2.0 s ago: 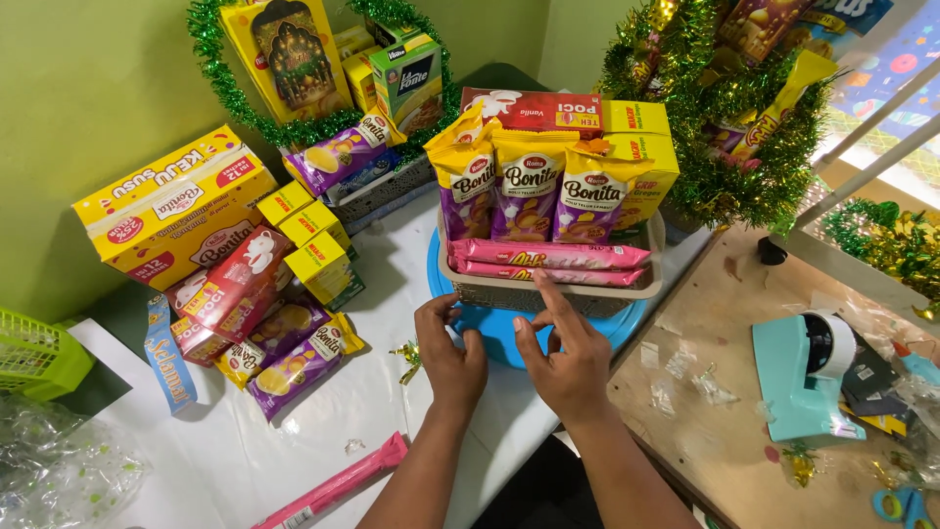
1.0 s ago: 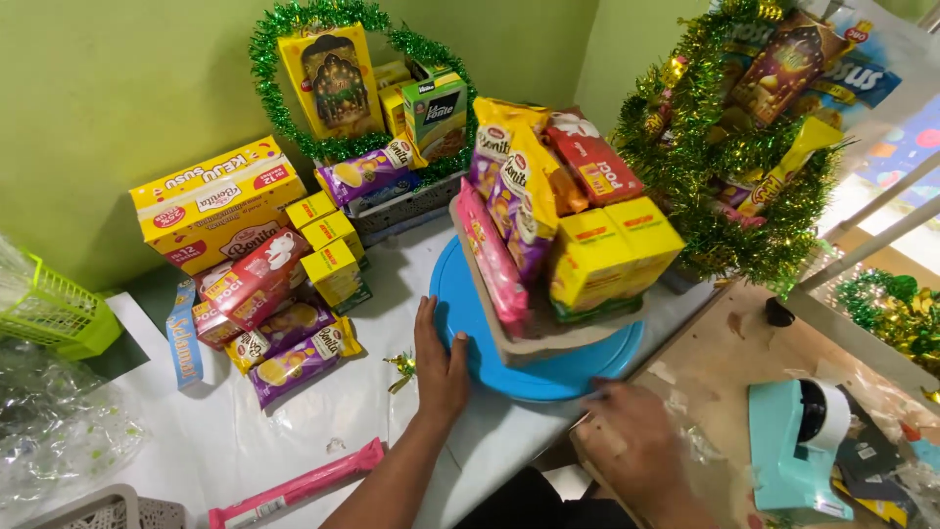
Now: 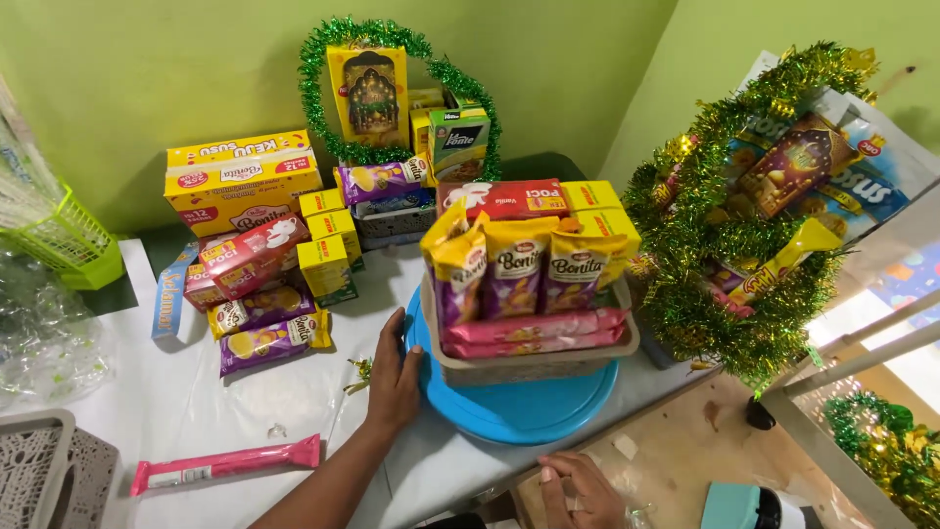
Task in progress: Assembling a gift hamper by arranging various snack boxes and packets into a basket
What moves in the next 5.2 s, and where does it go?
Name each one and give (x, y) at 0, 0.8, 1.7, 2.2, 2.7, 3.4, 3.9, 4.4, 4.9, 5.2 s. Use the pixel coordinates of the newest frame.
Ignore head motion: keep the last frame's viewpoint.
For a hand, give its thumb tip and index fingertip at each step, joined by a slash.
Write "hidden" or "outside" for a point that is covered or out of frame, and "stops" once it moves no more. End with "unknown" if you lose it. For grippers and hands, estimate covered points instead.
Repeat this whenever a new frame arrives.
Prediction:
right hand: (548, 466)/(541, 461) (511, 487)/(515, 445) (498, 481)/(513, 427) (532, 467)/(563, 421) (502, 489)/(500, 458) (523, 474)/(516, 456) (491, 495)/(495, 437) (534, 455)/(570, 404) (540, 462)/(555, 424) (508, 484)/(516, 432)

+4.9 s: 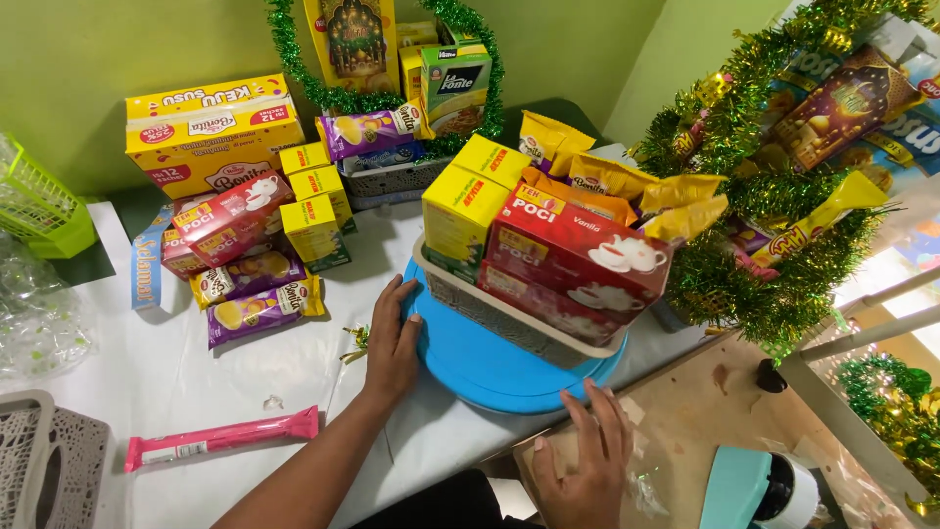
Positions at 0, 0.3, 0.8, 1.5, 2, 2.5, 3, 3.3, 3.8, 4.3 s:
beige basket filled with snacks: (540, 253) (544, 244) (539, 232) (530, 244) (538, 248) (528, 248) (531, 245) (539, 248) (529, 245) (531, 232)
right hand: (547, 436)/(563, 396) (514, 459)/(522, 407) (506, 459)/(511, 412) (534, 432)/(543, 400) (561, 428)/(578, 390) (533, 440)/(533, 405) (564, 430)/(580, 392) (557, 431)/(576, 387) (527, 450)/(526, 414) (522, 450)/(520, 415)

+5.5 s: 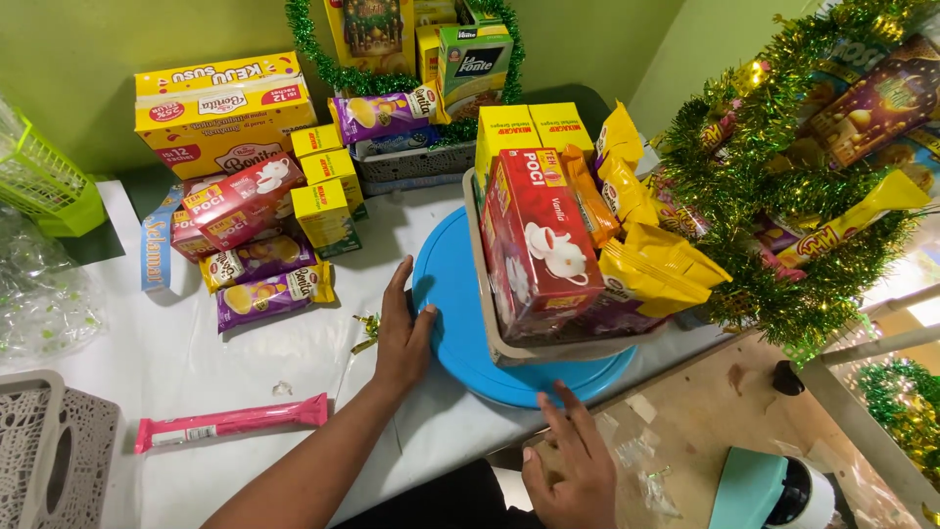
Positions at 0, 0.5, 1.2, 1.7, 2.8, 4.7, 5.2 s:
left hand: (429, 306)/(409, 261) (435, 309)/(426, 267) (431, 306)/(416, 265) (433, 307)/(419, 268) (420, 306)/(422, 273) (430, 299)/(443, 285) (415, 300)/(423, 273)
right hand: (534, 445)/(542, 395) (551, 429)/(579, 380) (523, 459)/(529, 409) (504, 473)/(505, 408) (552, 430)/(576, 390) (512, 431)/(497, 411) (605, 427)/(627, 391)

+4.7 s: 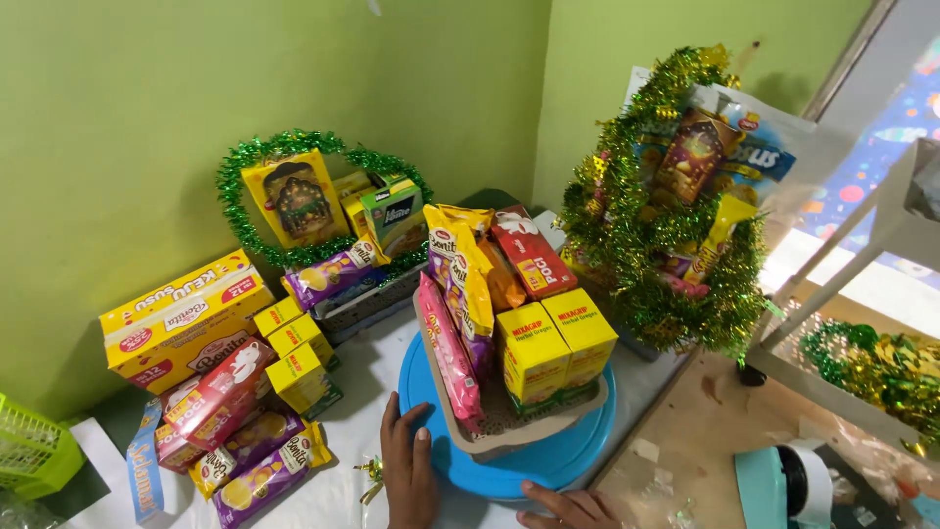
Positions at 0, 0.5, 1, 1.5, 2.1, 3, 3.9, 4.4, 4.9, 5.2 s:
left hand: (420, 427)/(428, 407) (407, 431)/(407, 403) (405, 432)/(408, 404) (409, 430)/(412, 404) (408, 430)/(410, 404) (409, 432)/(410, 405) (411, 435)/(417, 409) (387, 439)/(395, 419) (406, 444)/(400, 418) (413, 445)/(403, 422)
right hand: (537, 526)/(517, 512) (614, 487)/(617, 445) (587, 497)/(598, 431) (576, 512)/(573, 462) outside/(539, 496) outside/(534, 498) outside outside/(551, 465) (597, 471)/(603, 445) (550, 318)/(560, 286)

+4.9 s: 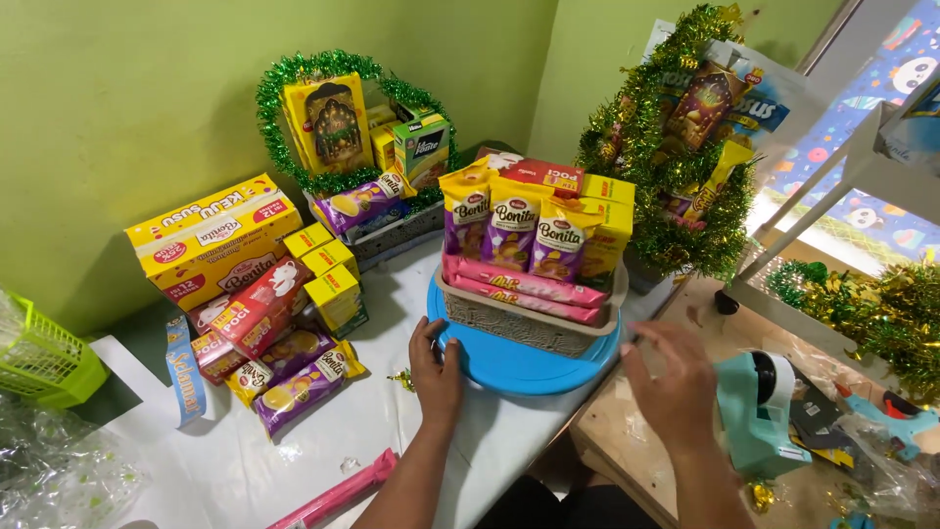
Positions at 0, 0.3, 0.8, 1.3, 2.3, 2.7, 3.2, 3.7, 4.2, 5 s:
left hand: (450, 341)/(441, 322) (456, 342)/(445, 324) (455, 341)/(444, 322) (451, 339)/(436, 315) (779, 467)/(785, 418) (780, 465)/(797, 414) (780, 461)/(795, 402) (775, 462)/(806, 417) (775, 457)/(818, 442) (770, 458)/(763, 397)
right hand: (628, 346)/(631, 327) (607, 213)/(616, 185) (606, 213)/(607, 207) (641, 209)/(647, 180) (790, 425)/(794, 440) (790, 431)/(792, 441) (804, 432)/(806, 438) (802, 447)/(802, 449) (796, 455)/(798, 472) (824, 484)/(807, 473)

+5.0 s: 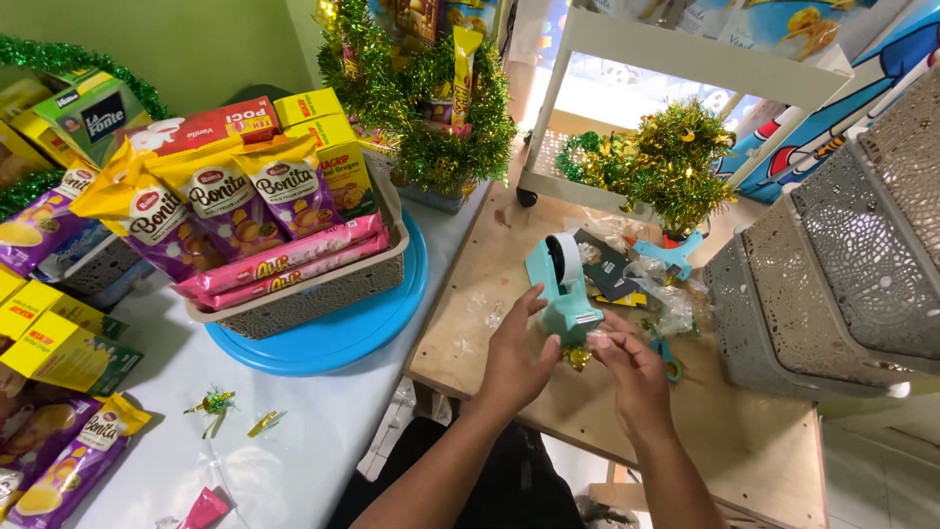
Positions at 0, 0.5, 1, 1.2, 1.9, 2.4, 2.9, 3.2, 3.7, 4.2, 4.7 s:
strip of clear tape: (577, 336) (464, 329) (280, 299) (263, 289) (253, 231) (257, 215) (271, 211) (272, 210) (274, 213) hidden hidden
left hand: (554, 339)/(539, 286) (461, 333)/(428, 286) (245, 316)/(182, 227) (239, 300)/(184, 208) (233, 241)/(186, 192) (227, 193)/(200, 138) (240, 221)/(196, 144) (249, 213)/(197, 141) (252, 207)/(197, 137) (231, 290)/(197, 260) (293, 388)/(282, 362)
right hand: (600, 341)/(590, 336) (477, 337)/(463, 316) (319, 314)/(305, 245) (283, 284)/(290, 250) (271, 224)/(280, 216) (258, 217)/(277, 217) (276, 215)/(316, 206) (285, 210)/(321, 189) (291, 206)/(320, 192) (366, 235)/(384, 212) (378, 354)/(376, 326)

